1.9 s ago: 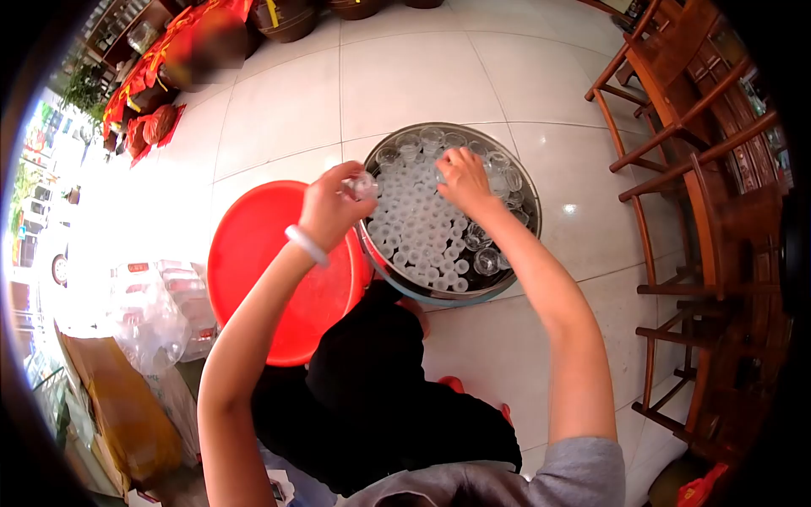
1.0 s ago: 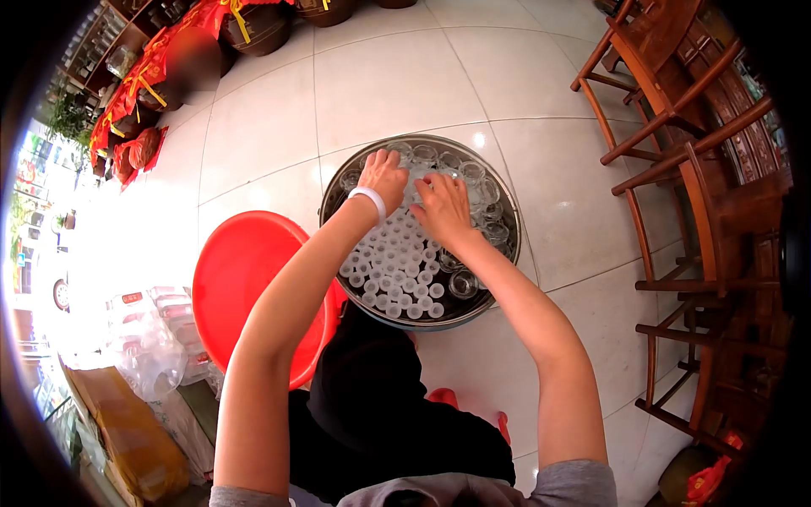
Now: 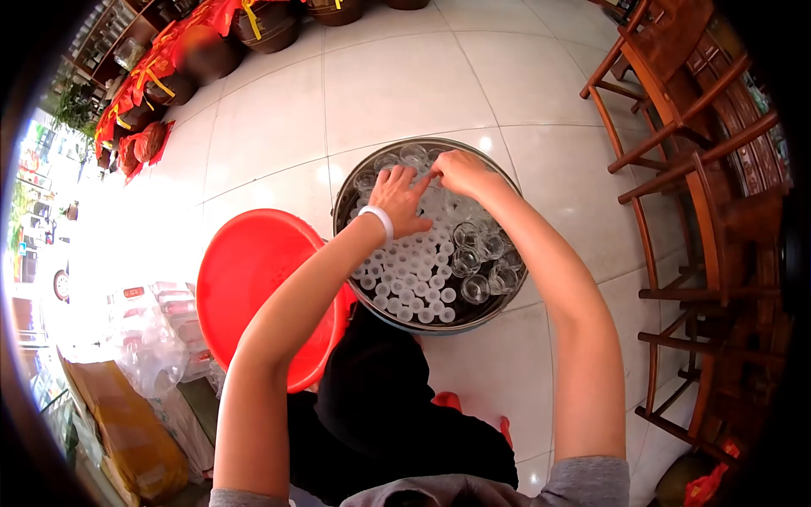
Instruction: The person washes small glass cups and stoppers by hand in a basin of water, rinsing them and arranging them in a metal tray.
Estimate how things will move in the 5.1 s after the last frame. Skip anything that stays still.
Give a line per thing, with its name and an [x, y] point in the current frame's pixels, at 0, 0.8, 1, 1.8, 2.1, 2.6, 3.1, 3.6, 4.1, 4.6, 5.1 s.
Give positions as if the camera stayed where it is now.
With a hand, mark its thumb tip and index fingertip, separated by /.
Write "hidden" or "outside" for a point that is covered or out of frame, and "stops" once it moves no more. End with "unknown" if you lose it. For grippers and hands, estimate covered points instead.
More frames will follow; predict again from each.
left hand: [420, 218]/[430, 180] [410, 207]/[426, 181] [409, 208]/[424, 183] [418, 202]/[427, 190] [414, 206]/[428, 179] [407, 198]/[421, 180] [412, 195]/[418, 188] [417, 205]/[423, 184] [422, 211]/[422, 184] stops
right hand: [441, 181]/[436, 179] [440, 195]/[439, 176] [440, 191]/[440, 174] [440, 193]/[436, 176] [430, 209]/[431, 180] [431, 206]/[435, 184] [447, 178]/[427, 168] [451, 186]/[437, 173] stops

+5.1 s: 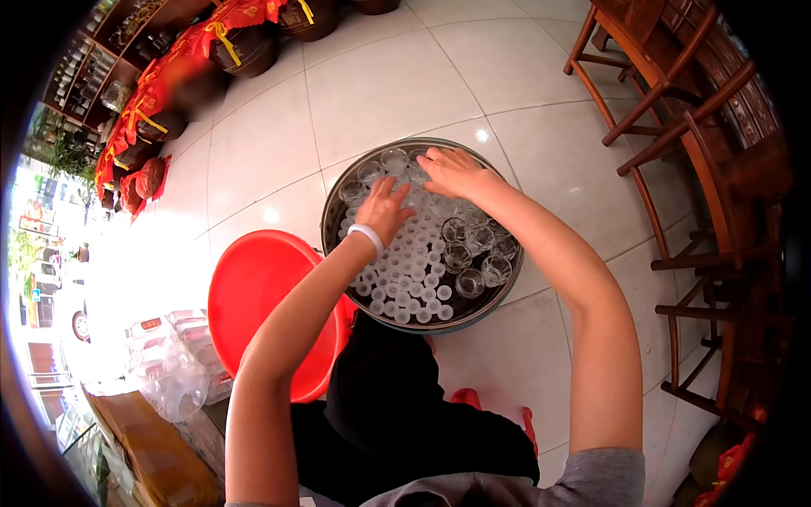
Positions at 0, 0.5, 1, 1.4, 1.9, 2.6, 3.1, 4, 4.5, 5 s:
small clear glass cup: hidden hidden hidden hidden hidden [255, 336] [288, 338] [316, 315] [229, 335] [243, 332]
small clear glass cup: hidden hidden hidden hidden hidden [235, 335] [250, 340] [250, 346] [265, 337] [267, 341]
small clear glass cup: hidden hidden hidden hidden hidden [241, 346] [267, 351] [259, 360] [272, 355] [273, 353]
left hand: [410, 215]/[407, 186] [407, 216]/[407, 180] [258, 326]/[250, 314] [260, 372]/[252, 363] [254, 369]/[248, 366] [243, 344]/[228, 336] [237, 337]/[253, 331] [230, 339]/[244, 338] [253, 332]/[266, 334] [253, 328]/[266, 333]
right hand: [429, 186]/[426, 168] [480, 196]/[478, 182] [304, 337]/[296, 314] [289, 313]/[287, 299] [298, 324]/[299, 313] [224, 331]/[243, 339] [265, 337]/[277, 335] [284, 319]/[279, 305] [225, 344]/[225, 333] [231, 330]/[238, 338]

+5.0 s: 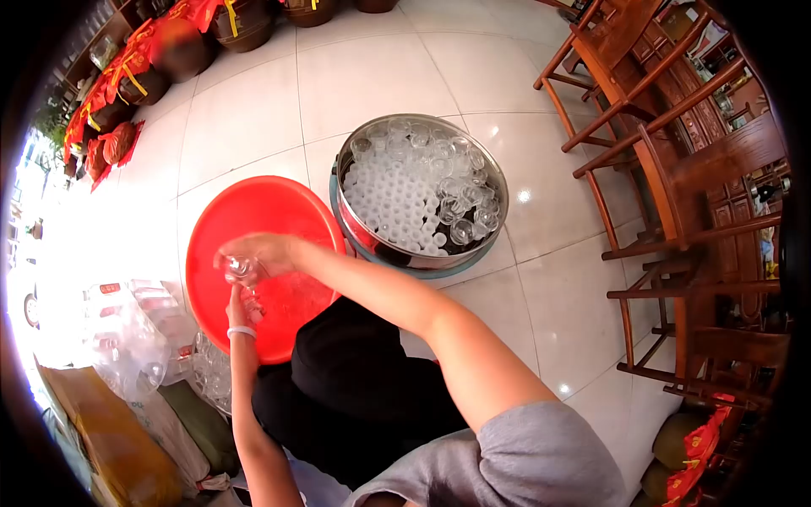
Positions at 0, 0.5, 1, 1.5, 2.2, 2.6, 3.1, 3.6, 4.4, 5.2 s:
small clear glass cup: [239, 269] [373, 166] [392, 155] [393, 161] hidden hidden hidden hidden hidden hidden
small clear glass cup: [248, 297] [248, 292] [248, 292] [253, 290] [243, 294] [200, 270] [229, 274] [365, 149] [379, 156] hidden
small clear glass cup: [253, 311] [254, 312] [255, 313] [258, 311] [255, 317] [243, 303] [247, 297] [252, 300] [253, 300] [257, 289]
left hand: [236, 281]/[247, 289] [239, 282]/[249, 291] [240, 281]/[249, 288] [246, 281]/[255, 287] [223, 292]/[262, 297] [216, 289]/[235, 282] [234, 289]/[238, 284] [238, 287]/[243, 286] [244, 286]/[248, 286] [272, 292]/[249, 273]
right hand: [228, 264]/[232, 276] [369, 184]/[366, 155] [394, 176]/[382, 150] [395, 178]/[385, 154] [245, 311]/[237, 293] [202, 282]/[199, 263] [237, 282]/[228, 278] [362, 173]/[363, 143] [372, 176]/[376, 149] [257, 284]/[258, 253]

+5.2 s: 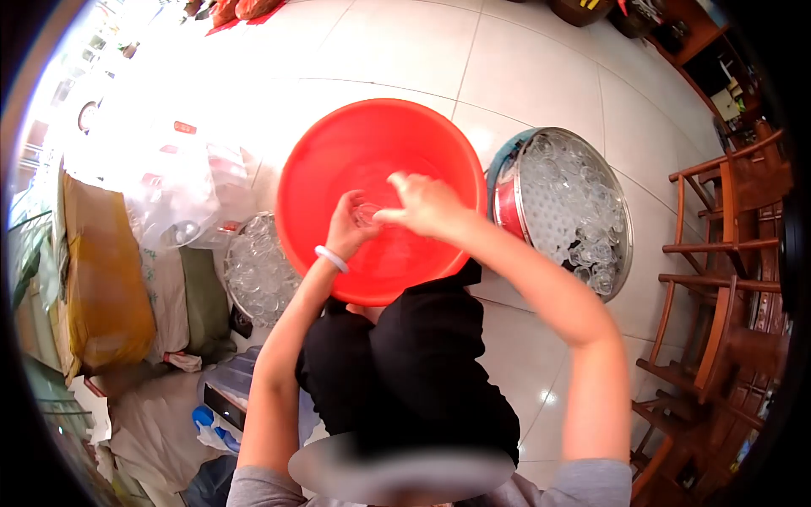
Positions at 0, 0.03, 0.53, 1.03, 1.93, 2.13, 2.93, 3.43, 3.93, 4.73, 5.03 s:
small clear glass cup: [366, 215] [367, 216] [352, 165] [377, 201] [532, 166] stops
left hand: [380, 228]/[364, 195] [382, 230]/[366, 195] [336, 199]/[327, 190] [332, 199]/[330, 195] [340, 204]/[341, 201] [340, 204]/[342, 201] [344, 205]/[347, 203] [346, 205]/[349, 203] [348, 205]/[350, 204] [318, 206]/[315, 199] [315, 205]/[313, 198]
right hand: [384, 216]/[400, 185] [375, 222]/[389, 190] [350, 178]/[350, 164] [369, 209]/[367, 186] [520, 180]/[530, 152] [520, 178]/[532, 152] [522, 177]/[537, 152] [521, 176]/[535, 150] [559, 171]/[570, 146] [363, 197]/[361, 182] [336, 208]/[336, 209]

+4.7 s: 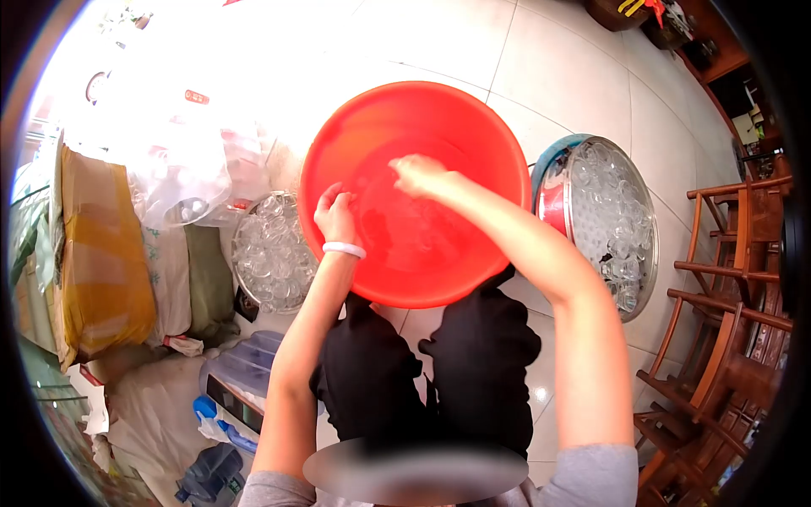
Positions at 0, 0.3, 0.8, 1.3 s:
right hand: [397, 187]/[394, 170] [359, 193]/[358, 193] [396, 176]/[394, 167] [425, 224]/[414, 216]

